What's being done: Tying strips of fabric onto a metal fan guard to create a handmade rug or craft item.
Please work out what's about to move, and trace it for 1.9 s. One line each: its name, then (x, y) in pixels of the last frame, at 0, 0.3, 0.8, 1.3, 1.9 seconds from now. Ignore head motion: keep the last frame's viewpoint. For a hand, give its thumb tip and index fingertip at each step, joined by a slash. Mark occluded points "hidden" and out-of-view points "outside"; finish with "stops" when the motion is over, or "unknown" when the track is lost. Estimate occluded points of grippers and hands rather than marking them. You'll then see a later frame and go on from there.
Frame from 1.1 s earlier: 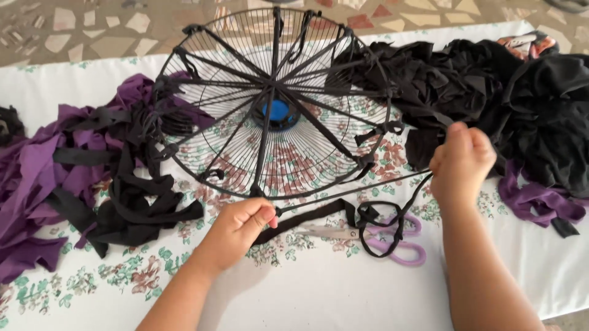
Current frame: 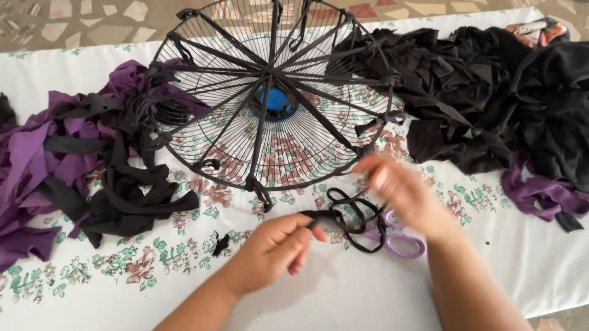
long black fabric strip: (352, 213) (351, 201) (335, 205) (352, 199) (333, 206)
left hand: (307, 229)/(320, 242) (287, 227)/(295, 236) (279, 216)/(294, 219) (274, 203)/(278, 217) (308, 223)/(311, 213)
right hand: (374, 175)/(361, 174) (423, 137)/(405, 155) (393, 153)/(400, 155) (459, 126)/(459, 144) (360, 191)/(349, 191)

